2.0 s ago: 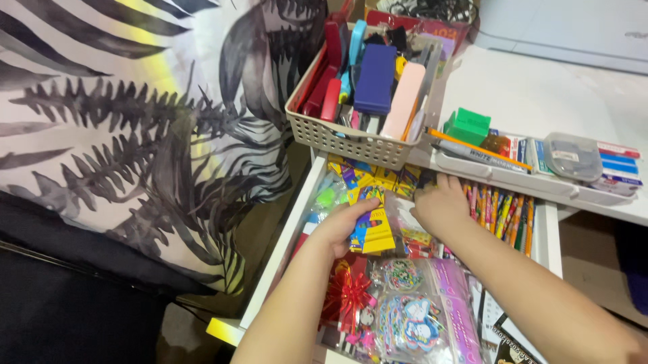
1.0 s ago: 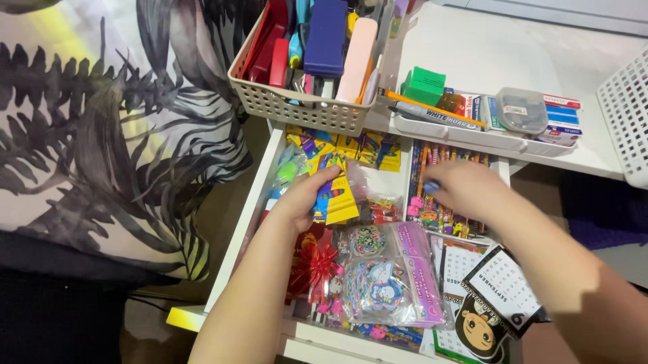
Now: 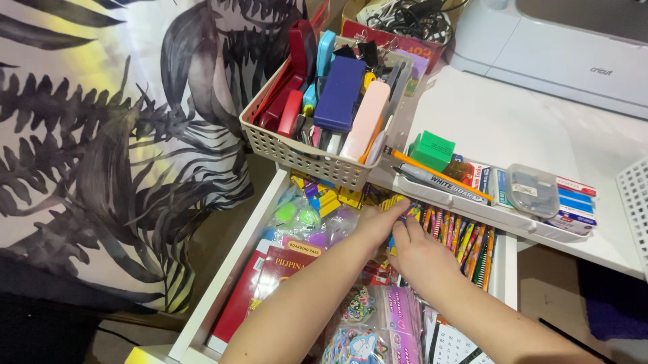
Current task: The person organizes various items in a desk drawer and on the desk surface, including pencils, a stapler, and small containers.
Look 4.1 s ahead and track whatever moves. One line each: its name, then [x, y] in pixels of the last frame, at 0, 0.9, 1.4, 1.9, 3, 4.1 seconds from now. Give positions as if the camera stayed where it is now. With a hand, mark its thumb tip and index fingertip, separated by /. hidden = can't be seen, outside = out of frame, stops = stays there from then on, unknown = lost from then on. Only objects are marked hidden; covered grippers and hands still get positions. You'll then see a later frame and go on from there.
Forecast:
left hand: [410, 207]/[390, 217] [386, 224]/[386, 225] [315, 234]/[318, 220] [322, 249]/[326, 237] [312, 244]/[310, 233] [331, 208]/[327, 184]
right hand: [394, 266]/[400, 231] [395, 221]/[396, 204] [386, 244]/[388, 252] [386, 225]/[386, 231] [334, 205]/[328, 191] [355, 218]/[359, 213]

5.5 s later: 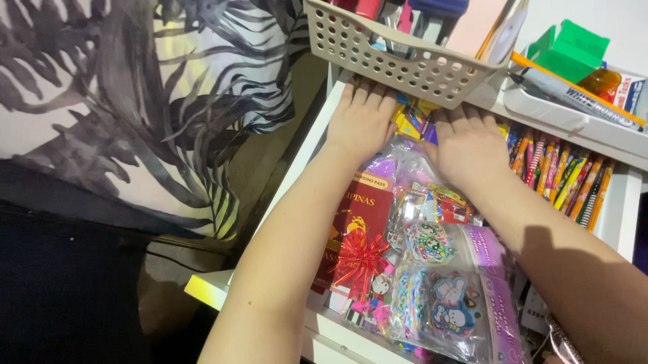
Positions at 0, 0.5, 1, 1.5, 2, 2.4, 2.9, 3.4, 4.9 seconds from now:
yellow crayon box: hidden hidden hidden hidden hidden hidden [496, 172] [483, 180] [422, 107]
left hand: [395, 133]/[392, 96] [392, 134]/[388, 102] [376, 118]/[391, 110] [383, 107]/[389, 103] [380, 104]/[390, 100] [406, 128]/[413, 117] [410, 153]/[431, 146] [434, 155]/[448, 133] [375, 92]/[377, 96]
right hand: [425, 148]/[442, 126] [422, 88]/[408, 66] [423, 168]/[446, 147] [430, 165]/[430, 154] [433, 158]/[433, 142] [418, 157]/[421, 146] [500, 179]/[503, 159] [494, 172]/[483, 159] [438, 184]/[435, 158]

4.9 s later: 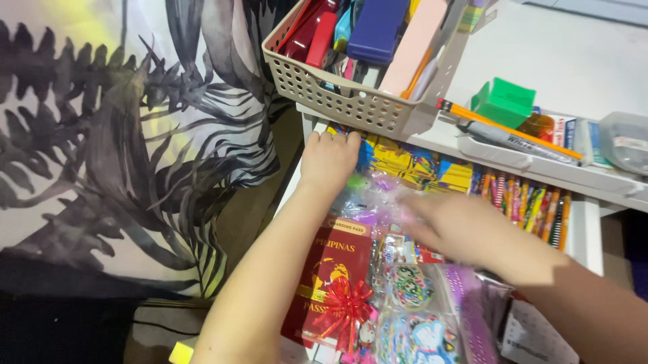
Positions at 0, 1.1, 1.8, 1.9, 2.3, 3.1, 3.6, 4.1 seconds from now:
clear sticker packs with pink headers: [425, 308] [424, 219] [413, 216] [419, 217] stops
white desk drawer: [415, 273] [415, 273] [415, 273] [415, 273] [415, 273] [412, 275] [418, 276] [426, 218]
small green cartoon calendar: [534, 339] [534, 339] [534, 339] [534, 339] outside outside stops
left hand: [346, 150]/[349, 153] [426, 186]/[438, 172] [390, 264]/[396, 222] [398, 289]/[402, 254] outside outside outside outside/[590, 363]
right hand: [412, 232]/[407, 207] [415, 258]/[409, 244] [433, 296]/[426, 251] [516, 325]/[497, 275] outside outside outside outside

